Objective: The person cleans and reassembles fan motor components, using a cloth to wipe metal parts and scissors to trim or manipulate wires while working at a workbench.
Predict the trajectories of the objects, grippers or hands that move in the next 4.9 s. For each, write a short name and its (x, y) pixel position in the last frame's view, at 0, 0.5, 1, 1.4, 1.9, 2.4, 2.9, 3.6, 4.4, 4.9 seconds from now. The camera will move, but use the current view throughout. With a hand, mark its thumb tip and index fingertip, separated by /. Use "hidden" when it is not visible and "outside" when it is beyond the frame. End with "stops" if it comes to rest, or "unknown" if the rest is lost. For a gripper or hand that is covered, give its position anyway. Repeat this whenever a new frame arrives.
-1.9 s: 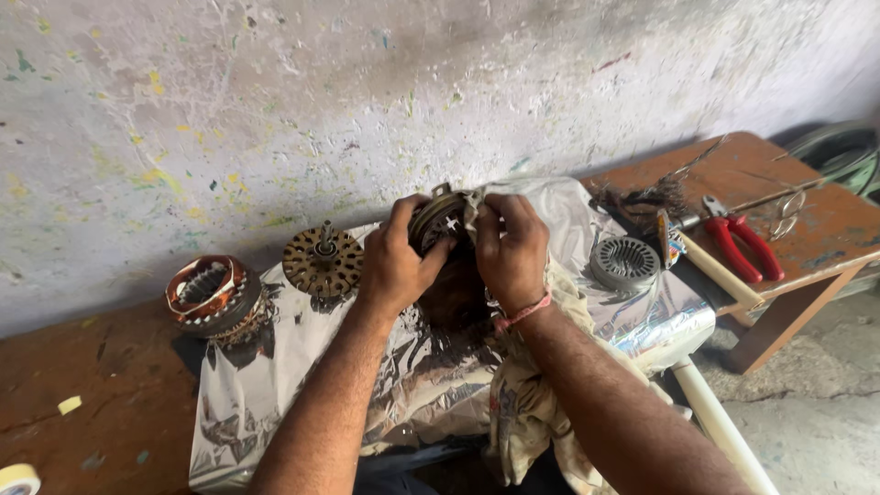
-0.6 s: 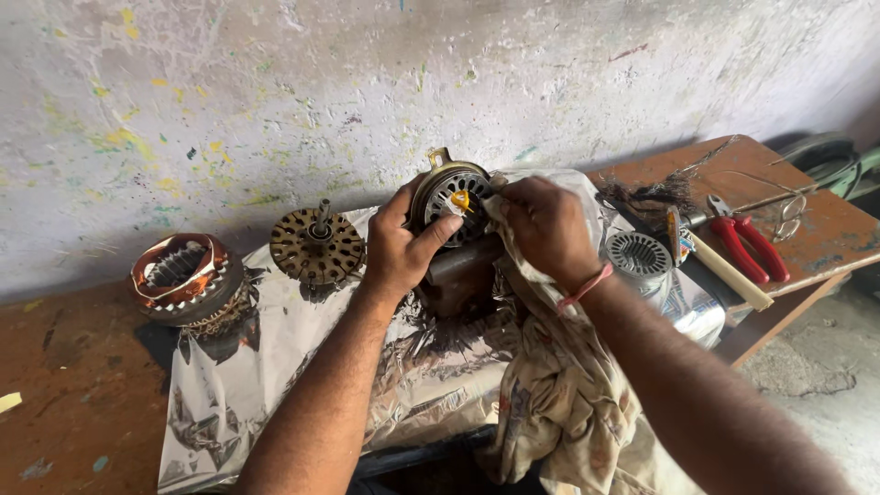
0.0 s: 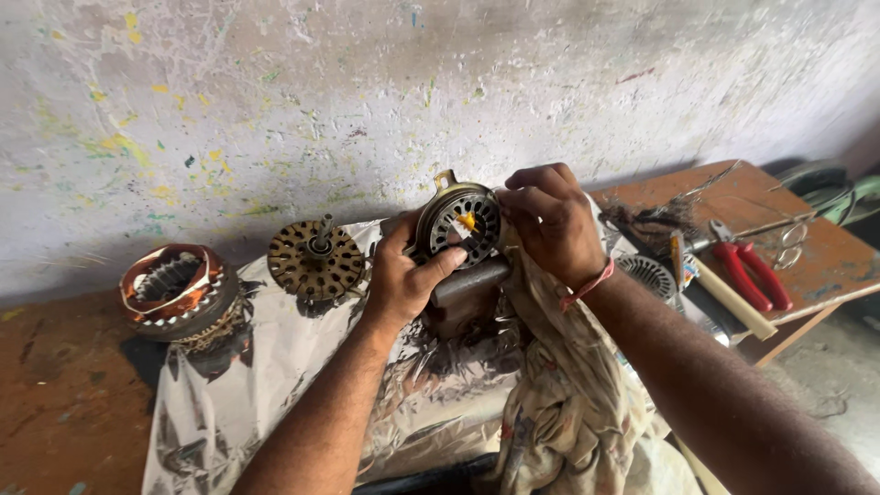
stained beige cloth: (567, 385) (570, 380) (574, 386) (574, 393) (570, 410) (572, 385) (572, 389) (574, 391) (583, 402) (578, 400)
right hand: (508, 206)/(504, 196) (471, 184)/(477, 184) (477, 200)/(463, 175) (520, 215)/(495, 185) (515, 242)/(506, 214) (502, 171)/(496, 159) (460, 182)/(459, 175) (467, 186)/(480, 188) (469, 190)/(455, 187) (521, 229)/(514, 214)

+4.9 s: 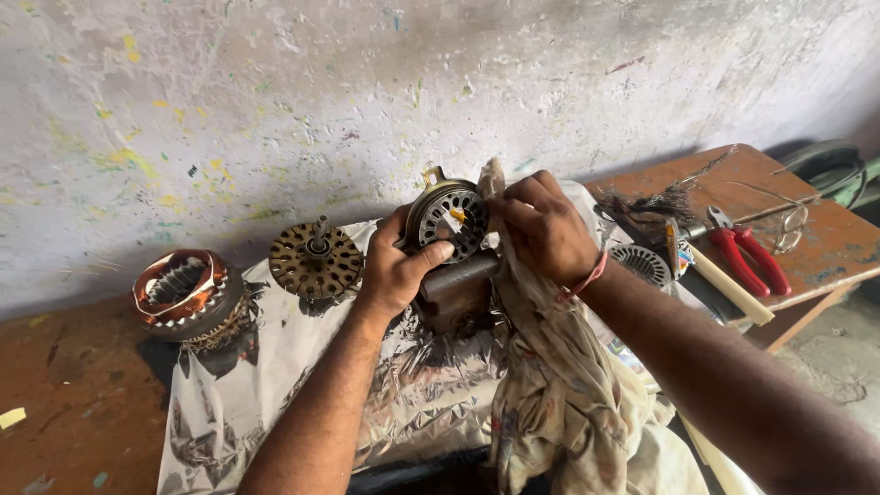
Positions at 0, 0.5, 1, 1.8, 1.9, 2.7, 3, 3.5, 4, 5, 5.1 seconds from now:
round slotted metal stator with mounting tabs: (451, 219) (449, 225) (463, 219) (511, 237) (513, 221) (466, 241) (461, 241) (467, 242) (480, 246) stops
stained beige cloth: (567, 382) (570, 385) (563, 364) (575, 393) (572, 394) (572, 401) (573, 394) (583, 401) (583, 401) (606, 418) (621, 430)
yellow-handled scissors: (458, 213) (458, 213) (458, 213) (458, 213) (458, 213) (458, 213) (458, 213) (458, 213) (458, 213) (653, 91) (643, 149)
left hand: (447, 249)/(442, 222) (452, 250)/(445, 216) (447, 240)/(449, 226) (505, 206)/(483, 179) (514, 228)/(497, 176) (449, 241)/(431, 241) (448, 236)/(424, 223) (447, 237)/(420, 226) (511, 276)/(512, 236) (570, 370)/(547, 331) (545, 322)/(538, 306)
right hand: (502, 220)/(494, 206) (457, 175)/(454, 172) (570, 209)/(563, 204) (546, 241)/(542, 235) (546, 241)/(543, 235) (519, 253)/(533, 225) (549, 230)/(553, 228) (532, 233)/(544, 237) (494, 233)/(505, 229) (620, 100)/(616, 99) (618, 160)/(607, 145)

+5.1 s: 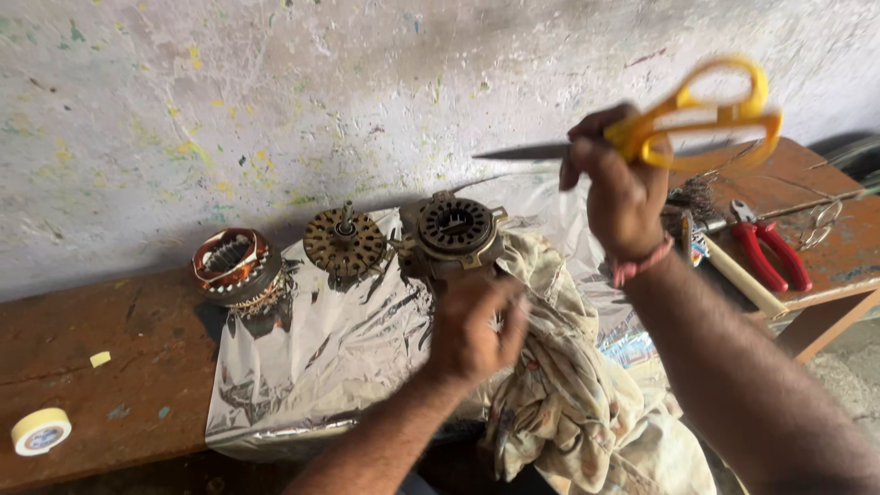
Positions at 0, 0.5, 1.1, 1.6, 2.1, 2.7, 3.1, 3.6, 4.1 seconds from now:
round slotted metal stator with mounting tabs: (455, 226) (455, 226) (475, 222) stops
yellow-handled scissors: (635, 138) (619, 223) (590, 264) (589, 264) (576, 227) (617, 260) (615, 265) (622, 258) (619, 268)
left hand: (530, 297)/(527, 283) (473, 209)/(479, 212) (470, 217)/(455, 190) (457, 226)/(455, 190) (459, 227)/(456, 189) (456, 222)/(452, 188) stops
right hand: (589, 147)/(583, 134) (525, 222)/(512, 211) (526, 232)/(522, 228) (523, 236)/(520, 230) (514, 210)/(508, 209) (539, 242)/(526, 246) (556, 232)/(543, 231) (544, 234)/(532, 233) (541, 245)/(528, 250)

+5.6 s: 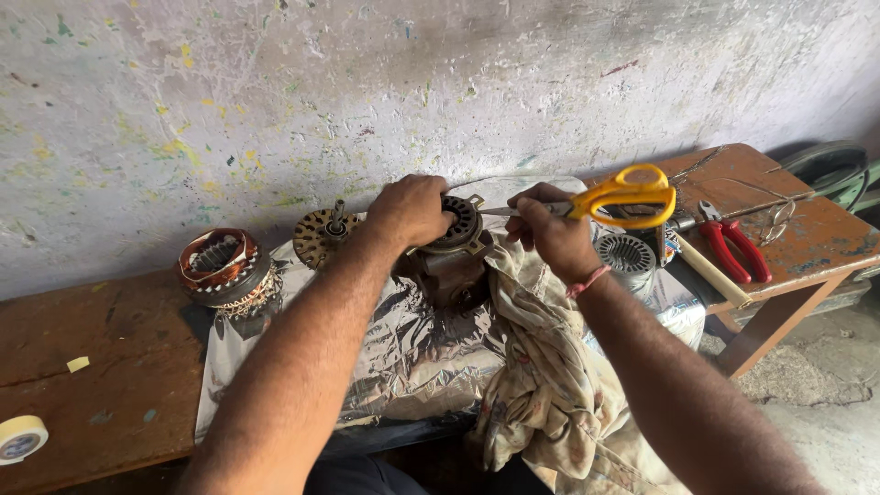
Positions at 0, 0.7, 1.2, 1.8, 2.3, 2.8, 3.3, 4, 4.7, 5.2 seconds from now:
round slotted metal stator with mounting tabs: (454, 223) (457, 228) (459, 228) (458, 222) (461, 227) (462, 227) (462, 225) (462, 223) (460, 214) (435, 222)
yellow-handled scissors: (588, 203) (598, 251) (581, 195) (574, 267) (570, 231) (550, 198) (576, 219) (603, 210) (604, 240) (656, 233)
left hand: (449, 220)/(428, 188) (426, 224)/(414, 232) (451, 207)/(436, 196) (442, 217)/(434, 197) (443, 221)/(440, 200) (445, 226)/(442, 203) (444, 222)/(438, 197) (445, 222)/(437, 195) (440, 215)/(435, 188) (539, 230)/(532, 241)
right hand: (523, 198)/(512, 203) (528, 227)/(517, 228) (519, 196)/(506, 204) (507, 242)/(504, 240) (501, 217)/(508, 226) (494, 199)/(492, 206) (502, 216)/(499, 223) (538, 203)/(528, 209) (540, 232)/(524, 238) (603, 226)/(582, 228)

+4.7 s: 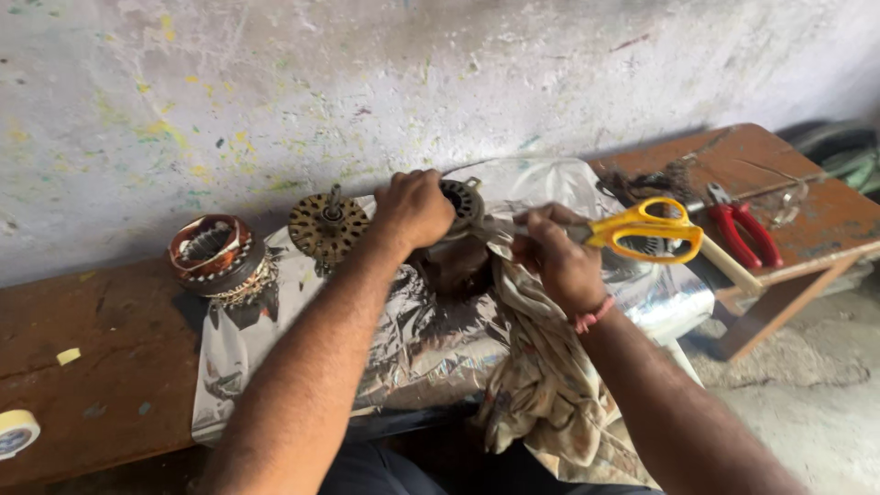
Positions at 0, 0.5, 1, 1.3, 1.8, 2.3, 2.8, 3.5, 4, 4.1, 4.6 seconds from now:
round slotted metal stator with mounting tabs: (459, 206) (435, 214) (435, 214) (435, 214) (446, 211) (455, 209) (464, 212) (460, 221) stops
yellow-handled scissors: (605, 232) (659, 225) (752, 168) (695, 160) (641, 180) (643, 192) (595, 187) (608, 206) (584, 165) (584, 167) (610, 201)
left hand: (439, 208)/(433, 180) (541, 222)/(533, 233) (542, 206)/(535, 167) (561, 189)/(549, 213) (497, 163)/(488, 170) (460, 257)/(458, 172) (494, 230)/(426, 194) (458, 195)/(441, 193) stops
right hand: (540, 224)/(524, 231) (605, 218)/(583, 220) (676, 168)/(653, 169) (623, 171)/(604, 177) (514, 171)/(511, 160) (538, 189)/(527, 199) (491, 190)/(497, 188) (503, 208)/(511, 214) (486, 204)/(491, 197) (482, 212)/(494, 213) (512, 217)/(509, 216)

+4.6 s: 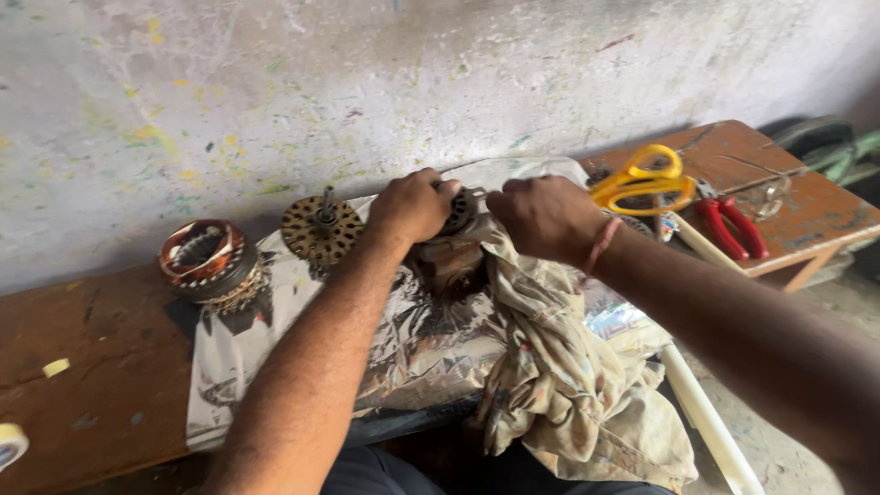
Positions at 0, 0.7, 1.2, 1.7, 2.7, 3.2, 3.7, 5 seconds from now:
yellow-handled scissors: (608, 191) (603, 221) (602, 206) (602, 175) (606, 213) (610, 205) (607, 219) (610, 216)
left hand: (456, 184)/(437, 185) (449, 181)/(431, 186) (442, 171)/(411, 186) (458, 191)/(437, 173) (447, 189)/(417, 194) (449, 189)/(419, 192) (449, 189)/(419, 192) (446, 190)/(445, 191)
right hand: (510, 208)/(507, 207) (495, 226)/(501, 228) (494, 202)/(501, 203) (493, 194)/(499, 195) (496, 215)/(498, 216) (496, 212)/(503, 214) (494, 205)/(506, 221) (490, 212)/(498, 218)

